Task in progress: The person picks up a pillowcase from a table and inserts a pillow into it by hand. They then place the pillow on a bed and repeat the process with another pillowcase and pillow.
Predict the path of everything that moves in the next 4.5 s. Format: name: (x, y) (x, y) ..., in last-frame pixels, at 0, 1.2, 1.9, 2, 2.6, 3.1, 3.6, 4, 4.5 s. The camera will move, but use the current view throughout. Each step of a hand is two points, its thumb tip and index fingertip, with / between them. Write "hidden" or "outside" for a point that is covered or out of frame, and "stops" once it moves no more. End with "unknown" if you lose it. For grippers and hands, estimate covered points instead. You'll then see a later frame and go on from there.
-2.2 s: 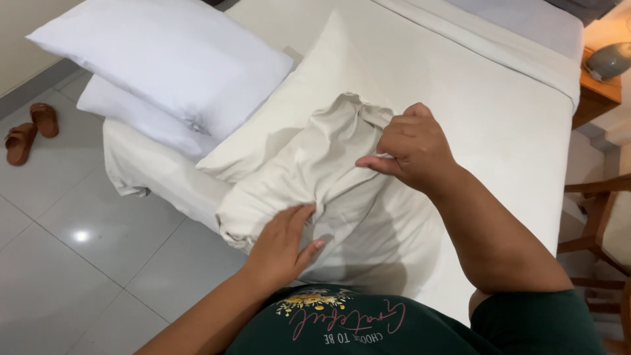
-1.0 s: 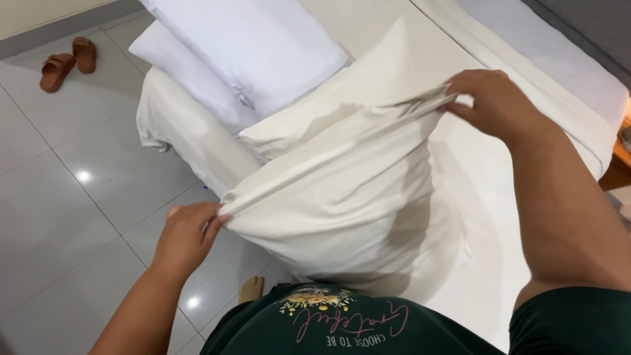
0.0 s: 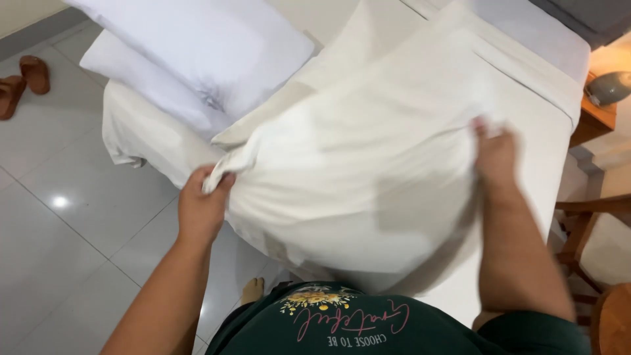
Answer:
cream-white cased pillow: (360, 163) (319, 173) (370, 222) (398, 228) (411, 244) (412, 243) (403, 236) (413, 228) (389, 234)
left hand: (229, 173)/(226, 169) (190, 144)/(176, 134) (253, 124)/(243, 141) (282, 125)/(274, 140) (319, 226)/(308, 229) (291, 234)/(277, 240) (330, 216)/(319, 216) (320, 174)/(309, 179) (387, 276)/(402, 249)
right hand: (481, 136)/(485, 122) (444, 181)/(451, 182) (503, 235)/(496, 230) (534, 256)/(527, 261) outside (516, 353)/outside outside outside (476, 321)/(476, 325)

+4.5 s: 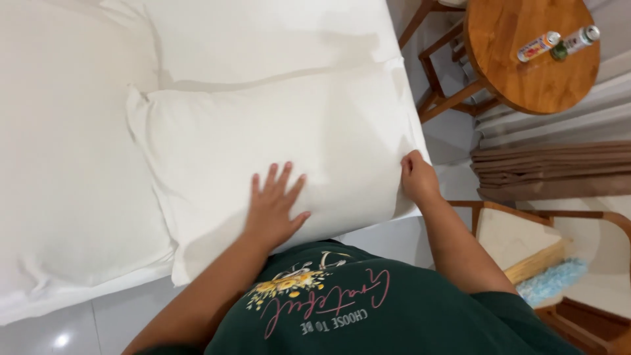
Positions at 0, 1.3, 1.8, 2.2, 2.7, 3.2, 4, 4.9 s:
cream-white cased pillow: (281, 163) (273, 184) (313, 170) (321, 145) (295, 126) (271, 136) (293, 131) (300, 106)
left hand: (303, 210)/(296, 174) (77, 207)/(82, 189) (132, 156)/(109, 155) (169, 111)/(125, 84) (263, 176)/(244, 152) (356, 182)/(384, 168) (405, 185)/(411, 171) (416, 151)/(410, 146)
right hand: (405, 162)/(408, 163) (437, 88)/(428, 92) (484, 77)/(473, 73) (489, 41)/(489, 40) (433, 149)/(420, 157) (422, 167)/(415, 154) (433, 187)/(432, 190) (434, 164)/(434, 151)

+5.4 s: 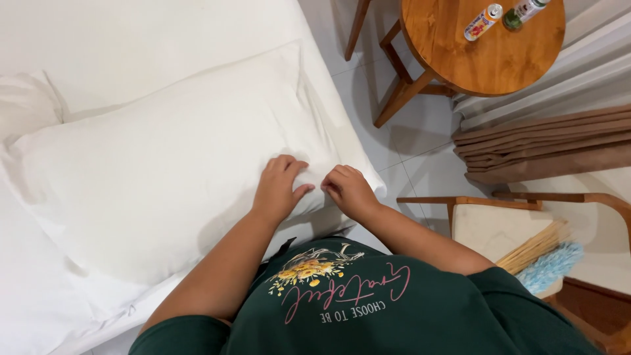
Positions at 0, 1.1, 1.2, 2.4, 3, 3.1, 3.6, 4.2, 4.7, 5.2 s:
cream-white cased pillow: (177, 163) (158, 158) (161, 157) (202, 152) (250, 184) (253, 185) (231, 176) (234, 182) (225, 177) (228, 160)
left hand: (309, 184)/(305, 172) (251, 131)/(248, 131) (238, 127)/(236, 127) (51, 215)/(46, 221) (119, 195)/(107, 200) (124, 188)/(114, 203) (187, 171)/(146, 153) (123, 271)/(105, 270) (140, 249)/(127, 248) (227, 283)/(239, 273)
right hand: (325, 188)/(328, 186) (336, 172)/(342, 144) (344, 166)/(340, 158) (361, 102)/(362, 110) (356, 100)/(357, 110) (346, 104)/(354, 109) (318, 118)/(329, 87) (317, 143)/(327, 114) (358, 133)/(353, 144) (364, 142)/(368, 155)

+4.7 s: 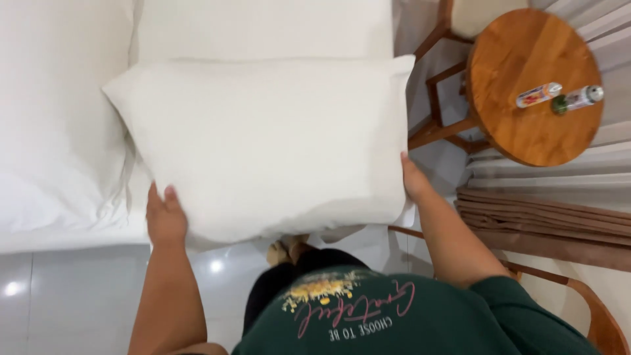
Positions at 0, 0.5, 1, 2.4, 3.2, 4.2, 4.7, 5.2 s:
cream-white cased pillow: (271, 148) (272, 132) (226, 154) (80, 124) outside outside outside outside
left hand: (169, 188)/(154, 183) (224, 250)/(237, 244) (273, 228)/(279, 220) (103, 197)/(81, 221) outside outside outside unknown
right hand: (405, 150)/(391, 159) (403, 160)/(399, 173) (407, 144)/(403, 148) (201, 45)/(198, 48) outside outside outside outside

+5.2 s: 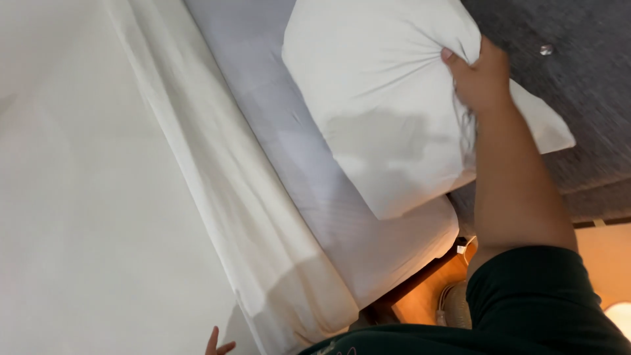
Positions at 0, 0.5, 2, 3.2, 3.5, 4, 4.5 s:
cream-white cased pillow: (394, 94) (342, 104) (351, 149) (351, 149) (351, 149) hidden hidden
right hand: (444, 52)/(457, 35) (442, 127)/(459, 106) (334, 350)/(312, 313) outside outside outside outside

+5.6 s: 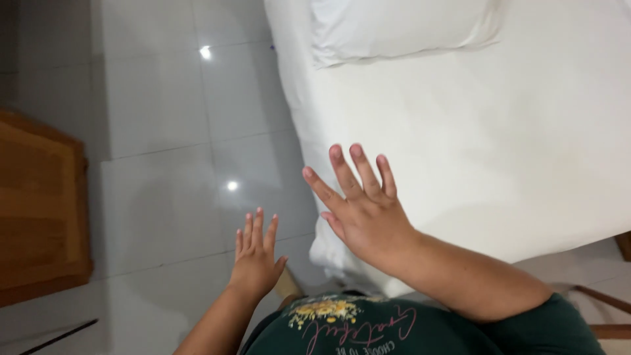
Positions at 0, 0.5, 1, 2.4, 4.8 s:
cream-white cased pillow: (404, 22) (404, 22) (404, 22) (386, 84) hidden
left hand: (284, 256)/(274, 215) (232, 234)/(221, 194) (242, 190)/(243, 146) (288, 64)/(286, 56) unknown
right hand: (326, 214)/(307, 176) (241, 167)/(221, 118) (254, 137)/(243, 87) (303, 55)/(340, 17) outside

